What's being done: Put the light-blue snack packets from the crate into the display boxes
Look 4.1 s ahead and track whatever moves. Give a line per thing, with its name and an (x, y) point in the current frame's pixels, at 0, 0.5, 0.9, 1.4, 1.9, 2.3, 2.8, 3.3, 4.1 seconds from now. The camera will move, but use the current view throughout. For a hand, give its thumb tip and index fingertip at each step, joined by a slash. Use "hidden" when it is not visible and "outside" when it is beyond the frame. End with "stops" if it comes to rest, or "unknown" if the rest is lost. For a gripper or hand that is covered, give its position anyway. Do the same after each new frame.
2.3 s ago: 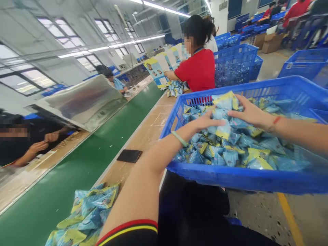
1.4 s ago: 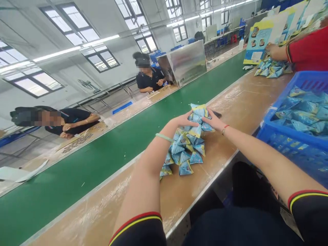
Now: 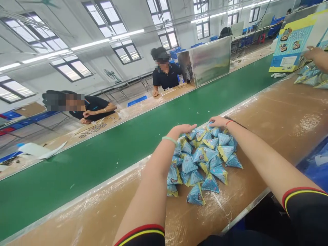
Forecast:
light-blue snack packet: hidden hidden (237, 161) (238, 161) (263, 166) (293, 163) (266, 158) (271, 158) (271, 158)
light-blue snack packet: hidden hidden hidden (241, 163) (241, 163) (241, 163) (241, 163) (238, 159) (261, 167)
left hand: (197, 125)/(192, 128) (199, 124)/(192, 126) (161, 144)/(163, 135) outside outside outside outside outside outside
right hand: (210, 125)/(209, 123) (212, 126)/(208, 121) (208, 131)/(204, 129) (234, 167)/(238, 158) (252, 168)/(257, 157) (273, 168)/(287, 153) (260, 158)/(264, 148) (231, 162)/(235, 153) (253, 172)/(257, 158)

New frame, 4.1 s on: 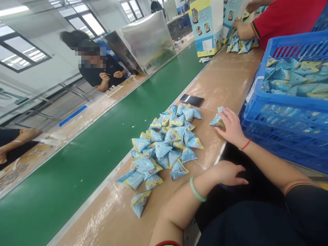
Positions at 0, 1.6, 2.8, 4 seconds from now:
light-blue snack packet: (188, 155) (188, 155) (197, 177) (193, 192)
left hand: (250, 185)/(244, 170) (252, 192)/(250, 174) (238, 232)/(236, 209) unknown
right hand: (215, 129)/(214, 117) (194, 158)/(189, 158) (202, 169)/(199, 174) (145, 240)/(136, 223)

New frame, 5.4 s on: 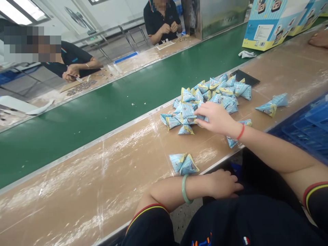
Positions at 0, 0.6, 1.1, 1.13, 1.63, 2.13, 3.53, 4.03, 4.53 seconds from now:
light-blue snack packet: (201, 117) (203, 113) (212, 150) stops
light-blue snack packet: hidden hidden (190, 117) (190, 117) (173, 109) (200, 138) stops
left hand: (239, 199)/(242, 189) (237, 198)/(240, 188) (242, 196)/(245, 183) stops
right hand: (195, 121)/(194, 118) (200, 126)/(192, 102) (198, 148)/(191, 131) (194, 143)/(189, 130) (178, 107)/(174, 107) (203, 137)/(200, 134) unknown

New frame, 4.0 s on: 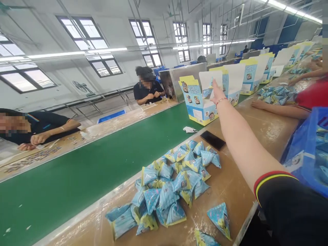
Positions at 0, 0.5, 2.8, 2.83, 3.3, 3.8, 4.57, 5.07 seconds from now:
light-blue snack packet: (220, 219) (220, 219) (247, 122) (248, 115) hidden hidden hidden hidden
light-blue snack packet: (205, 239) (205, 239) (242, 123) (243, 116) hidden hidden hidden hidden
light-blue snack packet: outside outside outside outside outside outside (234, 199) (241, 167)
light-blue snack packet: outside outside outside outside outside outside (234, 184) (243, 160)

